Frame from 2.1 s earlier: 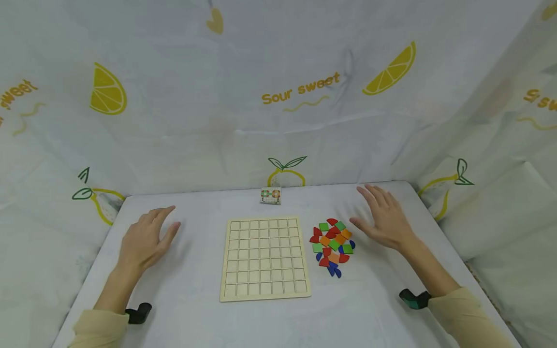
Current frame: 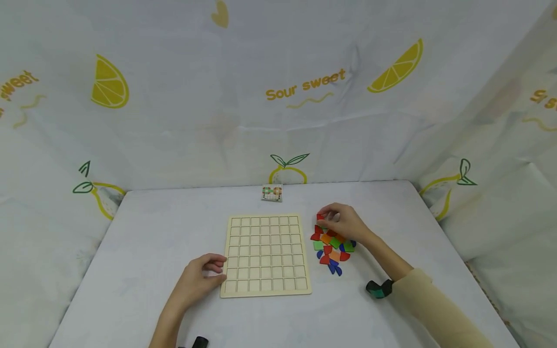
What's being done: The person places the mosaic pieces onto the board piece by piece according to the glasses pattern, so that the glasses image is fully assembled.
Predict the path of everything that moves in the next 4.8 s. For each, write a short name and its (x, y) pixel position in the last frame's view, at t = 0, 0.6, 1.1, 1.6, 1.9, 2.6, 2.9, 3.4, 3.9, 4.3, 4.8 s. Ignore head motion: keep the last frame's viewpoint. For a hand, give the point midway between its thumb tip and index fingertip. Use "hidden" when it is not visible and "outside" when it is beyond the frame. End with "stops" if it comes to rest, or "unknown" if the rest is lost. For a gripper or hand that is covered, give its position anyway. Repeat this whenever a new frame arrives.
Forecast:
red quarter-circle tile: (321, 217) (301, 224) (296, 226) stops
orange square tile: (326, 239) (326, 239) (326, 239) (326, 239) (326, 239) (326, 239) (326, 239) (325, 237) (325, 238) (321, 236) (301, 232)
right hand: (325, 221) (305, 229) (299, 230) (302, 229) (308, 226) (326, 232) (329, 237) (331, 238) (332, 240) (327, 239) (307, 234)

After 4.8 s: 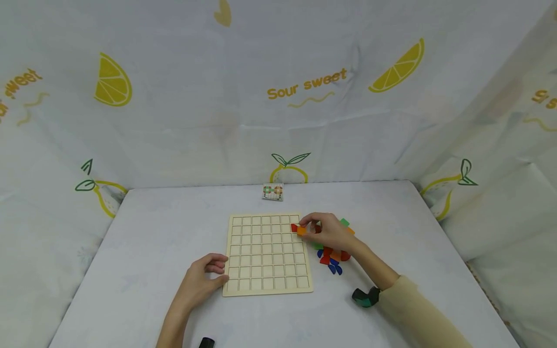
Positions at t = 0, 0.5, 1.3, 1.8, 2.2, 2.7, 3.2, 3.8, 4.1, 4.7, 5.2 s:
orange square tile: (301, 231) (288, 228) stops
red quarter-circle tile: (316, 236) (316, 236) (316, 236) (316, 236) (316, 236) (316, 236) (315, 235) (315, 235) (315, 233) (312, 230) (296, 227)
right hand: (308, 233) (294, 230) (293, 229) (304, 226) (318, 229) (321, 236) (320, 236) (320, 237) (319, 237) (317, 233) (301, 230)

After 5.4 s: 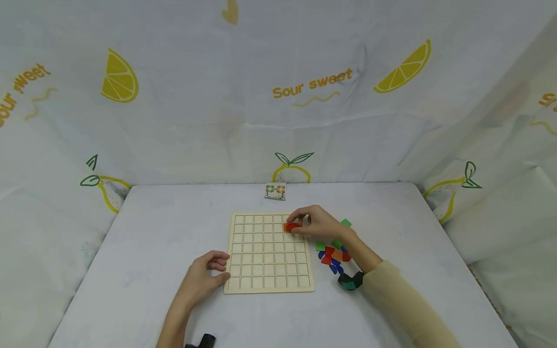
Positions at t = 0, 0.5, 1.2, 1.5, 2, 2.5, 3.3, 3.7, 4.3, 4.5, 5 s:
red quarter-circle tile: (290, 227) (279, 227) stops
orange square tile: hidden hidden hidden hidden hidden (345, 237) (346, 235) (345, 235) (317, 235) (304, 236) (286, 237)
right hand: (295, 229) (284, 229) (286, 229) (299, 226) (327, 230) (348, 237) (353, 237) (352, 238) (324, 238) (311, 239) (291, 239)

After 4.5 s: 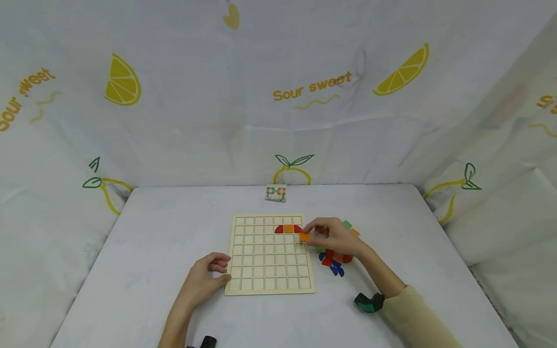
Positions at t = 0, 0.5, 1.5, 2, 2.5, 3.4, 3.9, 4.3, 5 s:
orange square tile: (305, 237) (287, 239) (280, 238) stops
right hand: (312, 240) (292, 240) (284, 240) (289, 236) (318, 228) (328, 231) stops

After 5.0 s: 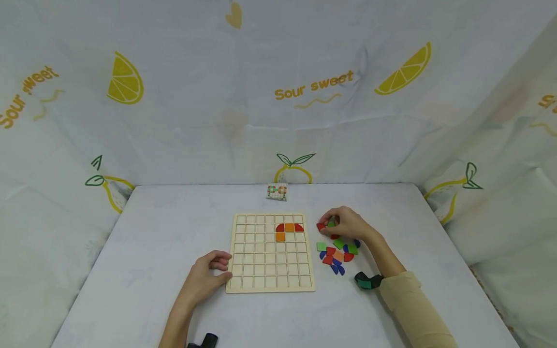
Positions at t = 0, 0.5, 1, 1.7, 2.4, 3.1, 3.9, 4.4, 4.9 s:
red quarter-circle tile: (321, 226) (319, 222) (306, 223) (285, 242) (281, 246) stops
right hand: (328, 229) (325, 226) (312, 226) (290, 240) (284, 246) (286, 248) (327, 232) (353, 231) (361, 231)

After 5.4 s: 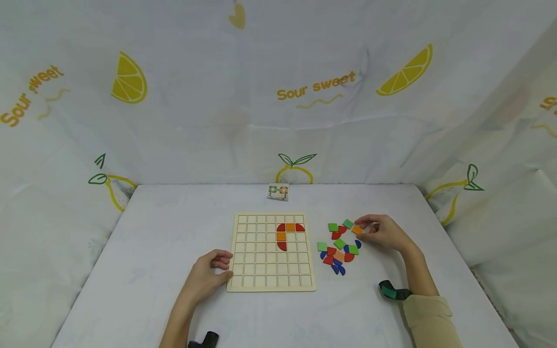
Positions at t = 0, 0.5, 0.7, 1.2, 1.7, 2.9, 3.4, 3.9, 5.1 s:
orange square tile: (357, 230) (351, 229) (342, 229) (319, 234) (298, 245) (292, 247) stops
right hand: (364, 231) (358, 231) (349, 232) (325, 237) (303, 248) (308, 242) (340, 228) (349, 230) (342, 231)

